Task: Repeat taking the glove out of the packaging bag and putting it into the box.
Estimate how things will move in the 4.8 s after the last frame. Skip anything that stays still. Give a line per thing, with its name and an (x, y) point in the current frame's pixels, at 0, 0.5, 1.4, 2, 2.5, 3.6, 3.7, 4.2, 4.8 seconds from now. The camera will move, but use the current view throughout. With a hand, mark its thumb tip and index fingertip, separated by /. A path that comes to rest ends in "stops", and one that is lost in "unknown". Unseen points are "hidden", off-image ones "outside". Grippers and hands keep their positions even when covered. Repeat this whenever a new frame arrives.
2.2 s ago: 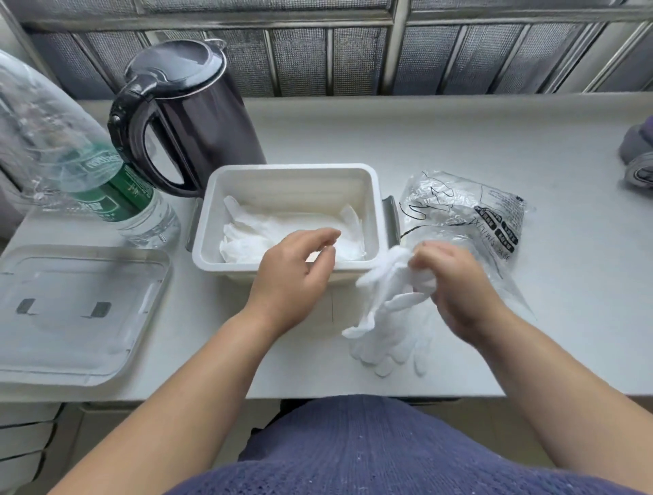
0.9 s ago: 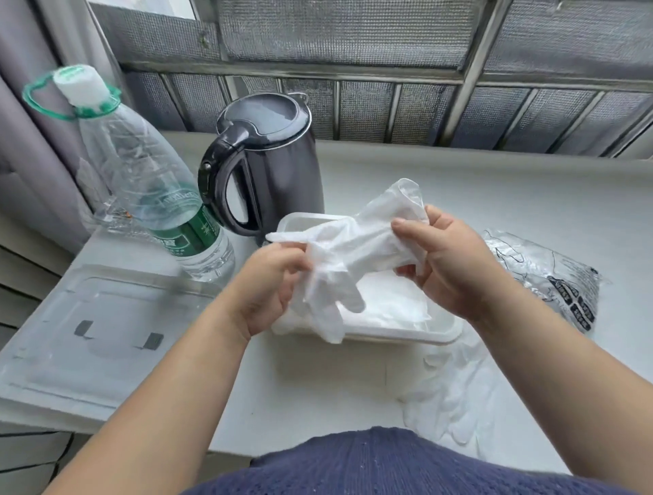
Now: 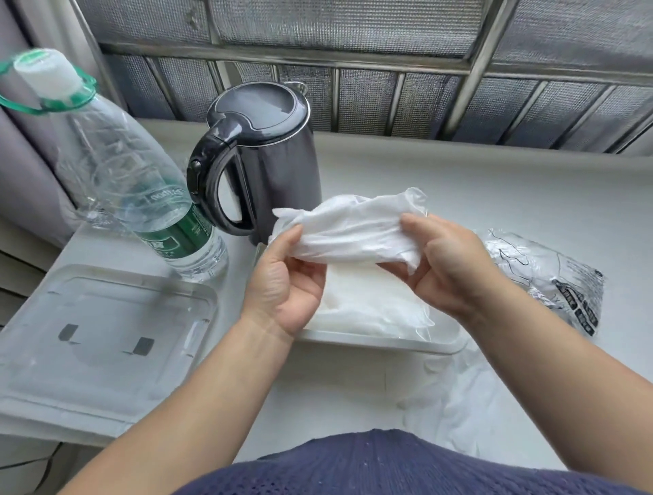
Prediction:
white disposable glove: (352, 230) (350, 293) (360, 299) (390, 319) (390, 319) (390, 319) (390, 319) hidden hidden
white disposable glove: hidden hidden hidden hidden (449, 385) (501, 405) (536, 407) (424, 318) (369, 303)
left hand: (310, 225)/(309, 213) (297, 267)/(249, 220) (349, 291)/(345, 258) (367, 288)/(366, 273) (392, 355)/(387, 328) (473, 373)/(460, 318) (501, 385)/(502, 332) (381, 308)/(390, 290) (335, 293)/(351, 289)
right hand: (391, 216)/(376, 209) (420, 269)/(412, 251) (389, 318)/(384, 300) (448, 290)/(435, 284) (478, 382)/(484, 350) (471, 352)/(491, 370) (473, 345)/(504, 365) (439, 289)/(437, 263) (424, 278)/(404, 235)

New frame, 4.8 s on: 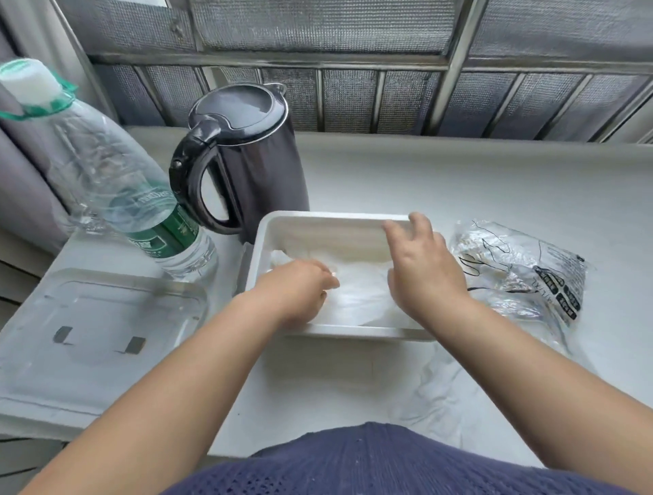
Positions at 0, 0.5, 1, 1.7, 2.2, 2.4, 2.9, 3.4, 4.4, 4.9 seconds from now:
white disposable glove: (352, 291) (350, 294) (362, 314) (362, 314) (362, 314) (362, 314) (362, 314) (362, 314) hidden hidden
white disposable glove: (439, 398) (439, 398) (439, 398) (439, 398) (415, 389) (406, 349) (373, 295) (334, 267) (340, 300) (342, 295)
left hand: (322, 285)/(338, 281) (322, 304)/(344, 282) (398, 338)/(381, 323) (394, 335)/(382, 319) (395, 334)/(384, 318) (405, 351)/(419, 329) (363, 301)/(364, 301) (300, 258)/(295, 268) (324, 299)/(318, 285) (306, 292)/(299, 301)
right hand: (407, 267)/(387, 227) (366, 289)/(367, 268) (450, 325)/(454, 351) (467, 348)/(497, 321) (436, 356)/(448, 364) (435, 328)/(456, 339) (441, 247)/(379, 249) (374, 246)/(372, 224) (376, 302)/(359, 284) (371, 309)/(382, 321)

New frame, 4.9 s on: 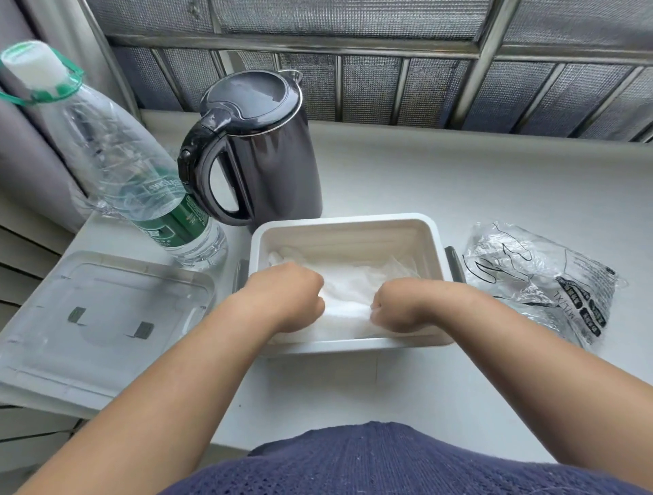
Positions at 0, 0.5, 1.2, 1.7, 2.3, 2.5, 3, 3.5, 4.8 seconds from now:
bunch of white disposable gloves: hidden hidden (540, 351) (540, 351) (540, 351) (540, 351) (521, 339) (539, 327) (462, 366)
clear printed plastic packaging bag: (539, 286) (539, 286) (539, 286) (539, 286) (539, 286) (539, 286) (536, 298) (556, 294) (529, 303)
white plastic box with gray latches: (347, 283) (347, 283) (345, 286) (363, 273) (357, 272) stops
left hand: (310, 291)/(303, 300) (320, 310)/(326, 269) (413, 333)/(386, 339) (430, 322)/(409, 322) (468, 364)/(489, 354) (462, 385)/(479, 366) (452, 385)/(465, 347) (489, 366)/(497, 311) (436, 386)/(421, 374)
right hand: (377, 311)/(387, 325) (378, 313)/(365, 282) (468, 363)/(456, 357) (497, 345)/(494, 319) (510, 359)/(512, 340) (511, 373)/(504, 363) (494, 365)/(496, 344) (519, 340)/(501, 319) (482, 379)/(500, 337)

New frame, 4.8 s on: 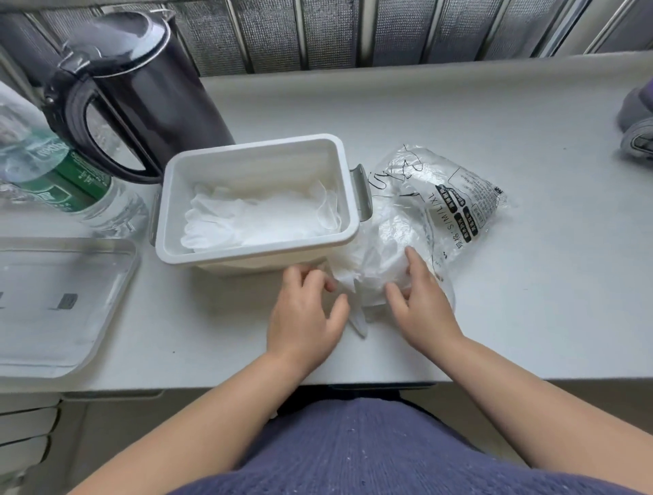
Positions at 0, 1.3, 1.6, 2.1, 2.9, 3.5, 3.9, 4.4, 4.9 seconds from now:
white disposable glove: hidden (383, 287) (350, 263) (189, 189) (248, 210) (253, 210) (254, 213) (250, 203) (259, 222)
bunch of white disposable gloves: (365, 274) hidden (349, 306) stops
clear printed plastic packaging bag: (428, 212) (440, 195) stops
left hand: (341, 293)/(330, 287) (366, 294)/(358, 254) (265, 201)/(329, 202) (228, 219)/(267, 216) (246, 211)/(260, 213) (250, 231)/(260, 234) (253, 222)/(264, 207) (242, 200)/(242, 202) (249, 247)/(256, 221)
right hand: (389, 284)/(403, 245) (371, 230)/(378, 255) (327, 171)/(323, 195) (244, 112)/(241, 136) (291, 212)/(290, 205) (301, 213)/(305, 229) (304, 204)/(289, 195) (314, 202)/(310, 213) (311, 226)/(303, 221)

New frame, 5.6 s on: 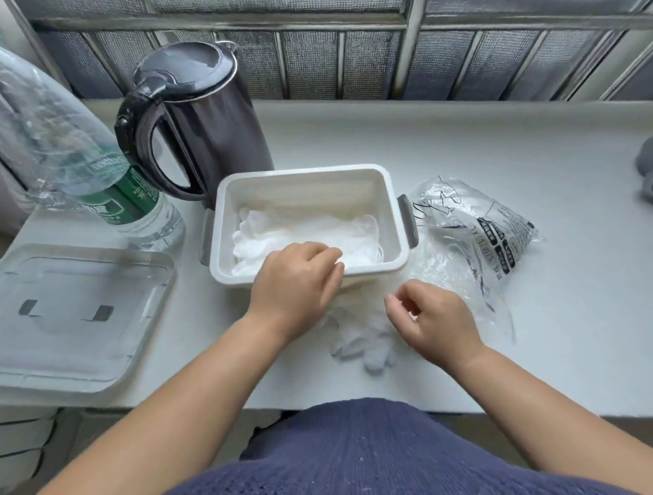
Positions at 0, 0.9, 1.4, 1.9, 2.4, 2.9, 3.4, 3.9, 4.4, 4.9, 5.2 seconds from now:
white disposable glove: hidden (393, 319) (391, 284) (350, 261) (302, 203) (319, 249) (312, 257) (309, 244) stops
white disposable glove: hidden hidden hidden hidden hidden hidden hidden hidden (389, 317) (399, 316) (405, 322)
left hand: (336, 263)/(334, 265) (368, 318)/(366, 316) (370, 253)/(370, 255) (319, 230)/(322, 218) (266, 210)/(254, 183) (305, 244)/(315, 232) (277, 265)/(273, 244) (325, 271)/(328, 267) (327, 289)/(334, 272) (326, 290)/(338, 271) (334, 293)/(340, 272)
right hand: (386, 293)/(394, 303) (408, 328)/(416, 297) (417, 286)/(429, 305) (350, 260)/(332, 253) (341, 174)/(346, 156) (337, 232)/(328, 227) (338, 251)/(338, 240) (385, 288)/(391, 293) (405, 315)/(417, 311) (414, 309)/(440, 324) (410, 278)/(419, 294)

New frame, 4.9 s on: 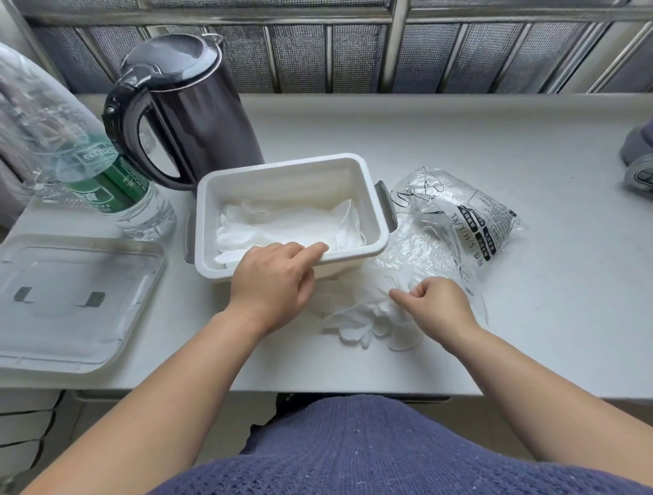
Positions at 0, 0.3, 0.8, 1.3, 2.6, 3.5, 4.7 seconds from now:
white disposable glove: (377, 296) (379, 299) (359, 271) (295, 247) (297, 240) (301, 227) (301, 227)
bunch of white disposable gloves: (367, 322) (367, 322) (367, 322) (367, 322) (367, 322) (367, 322) (360, 304)
left hand: (305, 269)/(318, 252) (311, 271)/(320, 253) (340, 197)/(369, 211) (276, 206)/(267, 201) (286, 263)/(275, 234) (289, 237)/(293, 253) (289, 232)/(290, 247)
right hand: (393, 290)/(416, 303) (385, 256)/(393, 271) (358, 189)/(361, 208) (313, 253)/(311, 246) (305, 262)/(321, 218) (381, 296)/(388, 313) (372, 294)/(373, 294)

